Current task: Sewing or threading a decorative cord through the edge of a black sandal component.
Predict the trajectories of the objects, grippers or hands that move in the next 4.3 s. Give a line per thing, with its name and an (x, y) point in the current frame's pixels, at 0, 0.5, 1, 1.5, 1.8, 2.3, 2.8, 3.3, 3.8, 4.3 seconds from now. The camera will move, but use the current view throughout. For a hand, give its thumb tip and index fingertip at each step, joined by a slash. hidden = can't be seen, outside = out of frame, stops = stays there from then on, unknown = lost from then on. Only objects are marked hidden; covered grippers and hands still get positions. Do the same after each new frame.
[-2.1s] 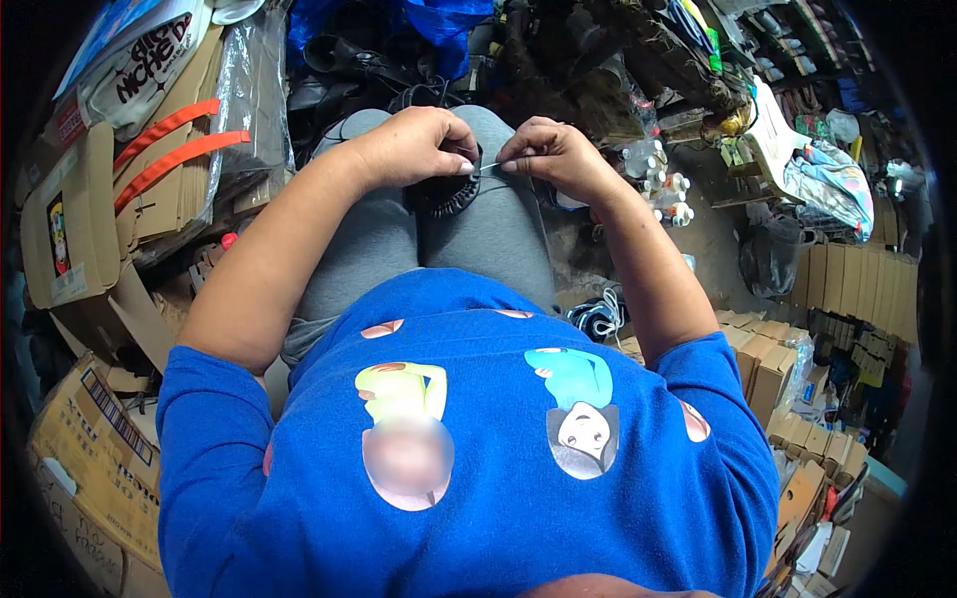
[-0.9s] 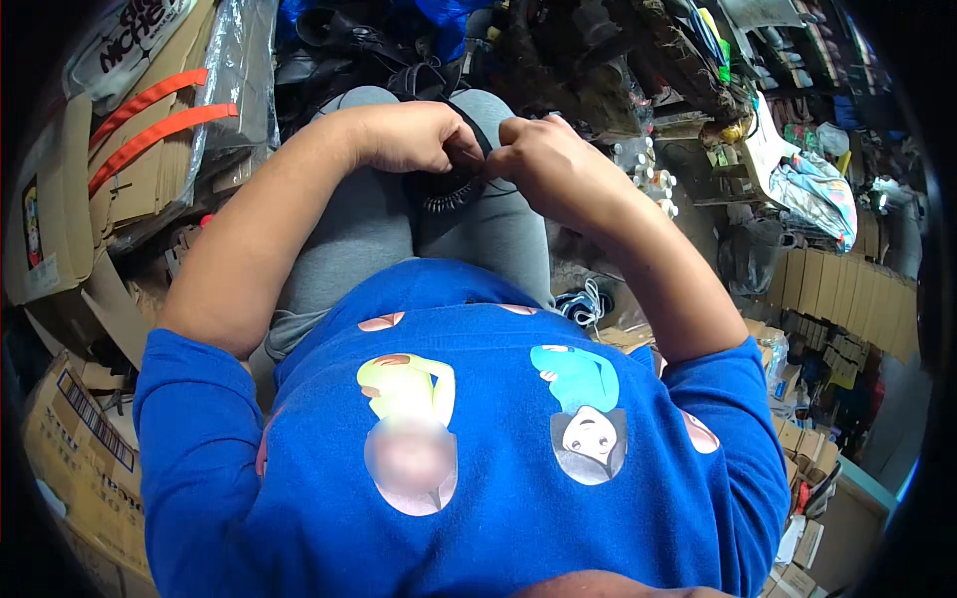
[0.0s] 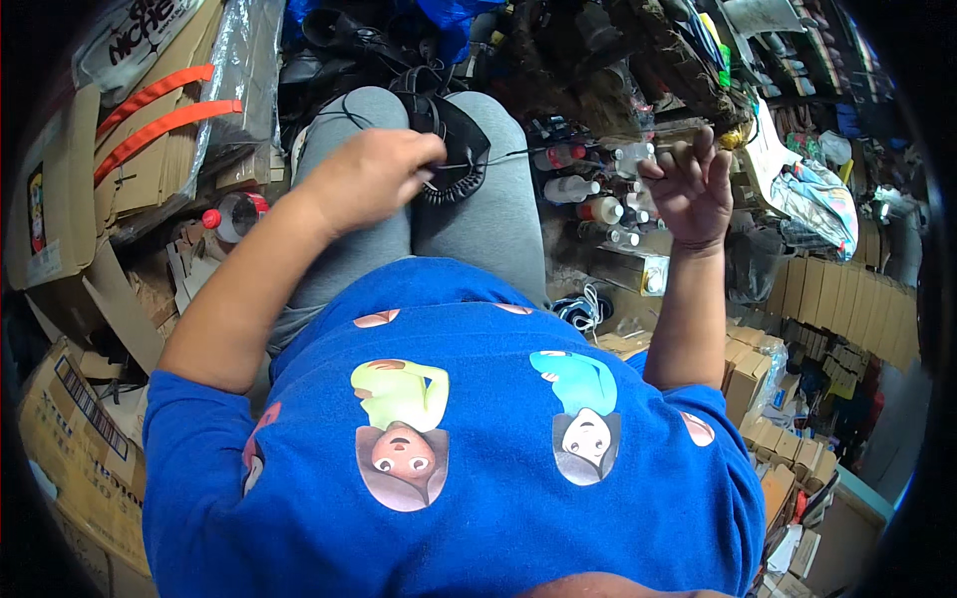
black leather sandal: (447, 145) (447, 145) (447, 145) (436, 147) (418, 123) (432, 110) (454, 116) (456, 127) stops
black sewing cord: (496, 158) (459, 157) (459, 154) (441, 160) (423, 171) (443, 167) (457, 172) (478, 177) (479, 189) (499, 183)
left hand: (420, 171)/(425, 157) (340, 48)/(334, 88) (271, 82)/(270, 50) (437, 95)/(392, 85) (364, 93)/(345, 81) (364, 76)/(358, 66) (407, 128)/(411, 114) (471, 209)/(462, 180) (465, 212)/(454, 188) (454, 204)/(447, 176)
right hand: (728, 159)/(703, 133) (584, 218)/(599, 231) (644, 170)/(646, 150) (461, 175)/(468, 154) (445, 191)/(464, 184) (467, 164)/(477, 181) (476, 165)/(482, 177) (479, 160)/(496, 165) (490, 190)/(520, 195) (550, 205)/(574, 224)

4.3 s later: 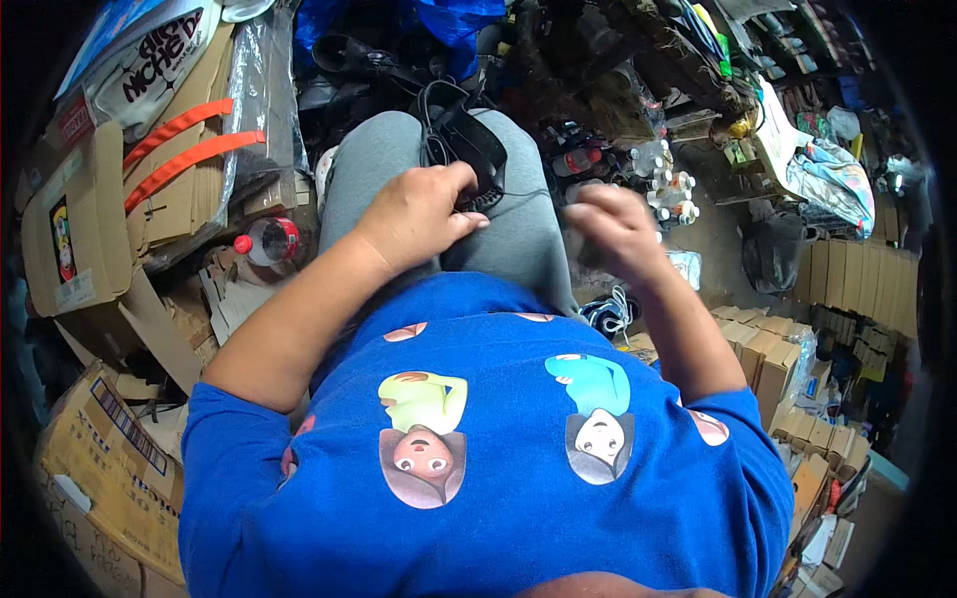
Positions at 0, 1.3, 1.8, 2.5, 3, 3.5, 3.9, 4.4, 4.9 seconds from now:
black leather sandal: (467, 147) (461, 172) (458, 170) (457, 171) (458, 171) (457, 172) (460, 174) (463, 156) (463, 156)
black sewing cord: (516, 194) (501, 170) (494, 177) (490, 178) (490, 178) (487, 184) (493, 182) (457, 164) (454, 166)
metal sewing needle: hidden (511, 187) (502, 184) (496, 180) (495, 182) (499, 177) (505, 182) (498, 179) (486, 178)
left hand: (475, 218)/(466, 192) (483, 167)/(499, 164) (478, 167)/(499, 165) (478, 169)/(499, 167) (475, 169)/(497, 168) (484, 172)/(497, 165) (482, 179)/(498, 169) (340, 94)/(375, 70) (179, 120)/(183, 107)
right hand: (567, 211)/(592, 227) (535, 195)/(522, 183) (534, 198)/(518, 189) (534, 193)/(517, 183) (534, 197)/(515, 185) (535, 181)/(511, 175) (533, 178)/(514, 175) (524, 198)/(508, 183) (529, 207)/(499, 191)

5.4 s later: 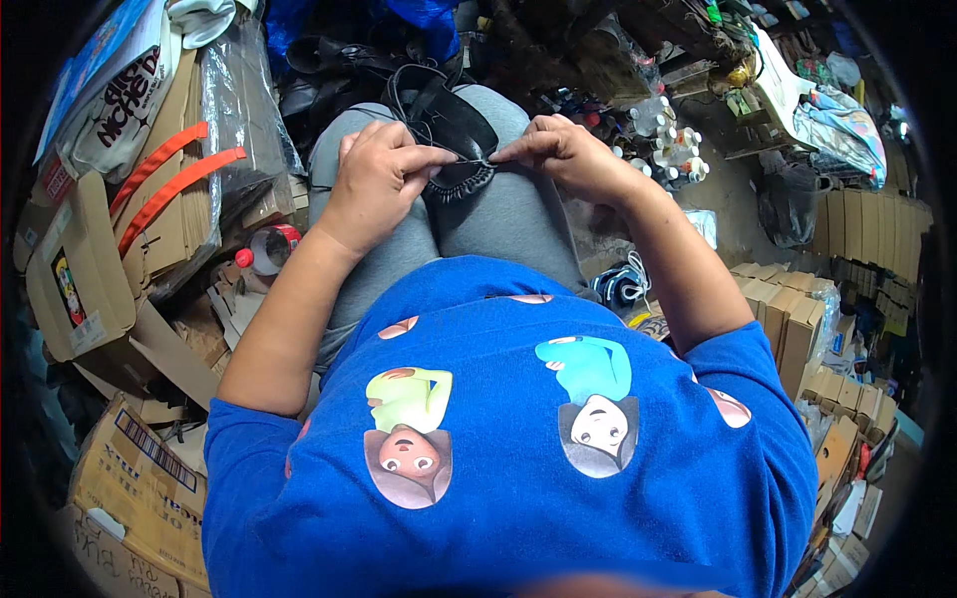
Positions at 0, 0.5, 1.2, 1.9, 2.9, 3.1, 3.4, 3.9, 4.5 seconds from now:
black leather sandal: (453, 138) (453, 135) (448, 135) (457, 133) (467, 128) (450, 132) (448, 137) (433, 135) (439, 136)
black sewing cord: (467, 163) (468, 162) (469, 163) (479, 168) (529, 183) (512, 175) (475, 170) (481, 153) (449, 163)
metal sewing needle: (483, 157) (480, 155) (471, 152) hidden hidden hidden hidden hidden (464, 148)
left hand: (430, 172)/(447, 159) (426, 171)/(446, 162) (437, 178)/(442, 162) (457, 172)/(455, 160) (460, 172)/(467, 169) (447, 169)/(455, 165) (429, 179)/(445, 173) (397, 186)/(409, 172) (414, 204)/(428, 191)
right hand: (542, 167)/(498, 158) (519, 159)/(492, 155) (509, 173)/(488, 153) (497, 169)/(502, 163) (555, 115)/(556, 104) (526, 147)/(529, 141) (511, 163)/(500, 158) (671, 79)/(658, 78) (469, 162)/(488, 148)

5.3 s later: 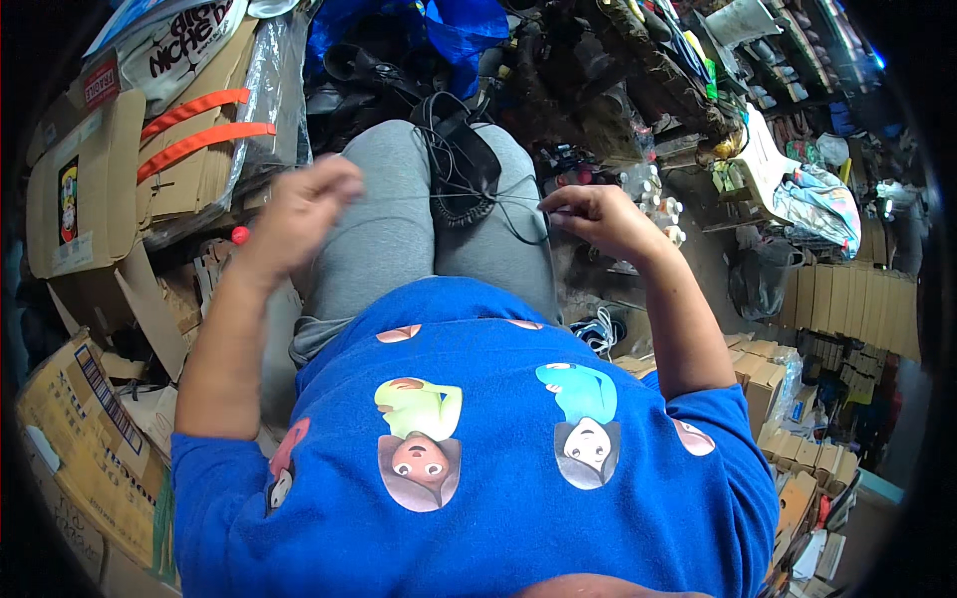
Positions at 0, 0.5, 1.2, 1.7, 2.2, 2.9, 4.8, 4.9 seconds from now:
black sewing cord: (471, 196) (453, 188) (513, 199) (490, 199) (484, 197) (465, 189) (395, 180) (394, 179)
right hand: (559, 219)/(551, 208) (678, 264)/(671, 252) (513, 190)/(507, 178) (507, 208)/(499, 195) (507, 201)/(499, 197) (494, 199)/(483, 189) (511, 210)/(537, 209) (512, 211)/(538, 211)

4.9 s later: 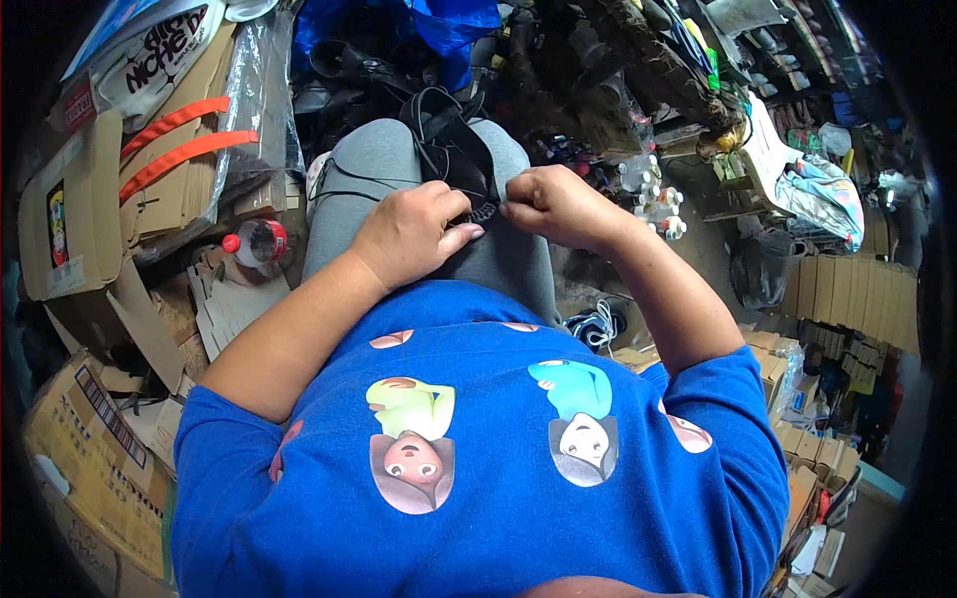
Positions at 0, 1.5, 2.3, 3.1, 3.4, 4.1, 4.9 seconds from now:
black leather sandal: (456, 157) (454, 179) (455, 178) (449, 182) (457, 163) stops
black sewing cord: (381, 182) (516, 211) (512, 207) (506, 203) (454, 183) (479, 195) (483, 197)
metal sewing needle: hidden (502, 187) (485, 189) (483, 187) (482, 187) (478, 187) (470, 182)
left hand: (471, 234)/(460, 211) (477, 177)/(481, 170) (472, 173)/(485, 171) (461, 188)/(479, 174) (417, 160)/(445, 153) (431, 193)/(442, 185) (444, 183)/(457, 181)
right hand: (504, 212)/(533, 211) (527, 200)/(515, 189) (517, 200)/(506, 183) (498, 191)/(489, 180) (515, 206)/(492, 189) (518, 191)/(491, 184) (514, 200)/(482, 186)

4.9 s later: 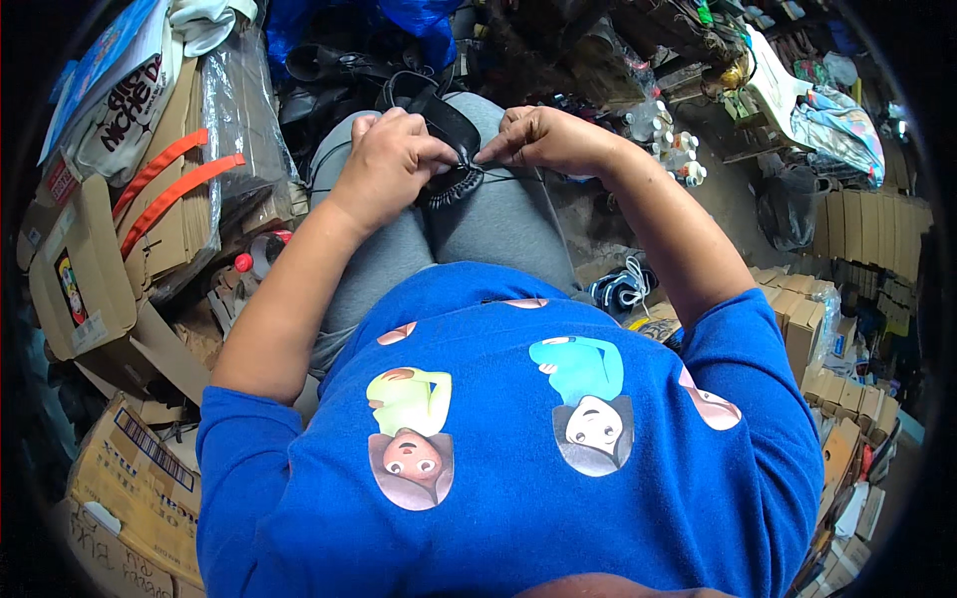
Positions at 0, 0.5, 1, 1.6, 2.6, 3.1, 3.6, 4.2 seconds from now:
black sewing cord: (481, 172) (465, 165) (473, 163) (509, 168) (464, 163) (430, 169) (435, 174) (510, 163)
left hand: (437, 165)/(451, 160) (449, 180)/(441, 165) (433, 174)/(431, 171) (455, 172)/(459, 163) (306, 172)/(313, 169) (87, 249)/(92, 224) (30, 333)/(39, 324) (462, 164)/(465, 145)
right hand: (515, 169)/(479, 160) (490, 166)/(473, 151) (508, 156)/(515, 149) (534, 106)/(536, 96) (584, 51)/(561, 52) (637, 173)/(642, 163) (678, 198)/(685, 193) (511, 151)/(500, 143)

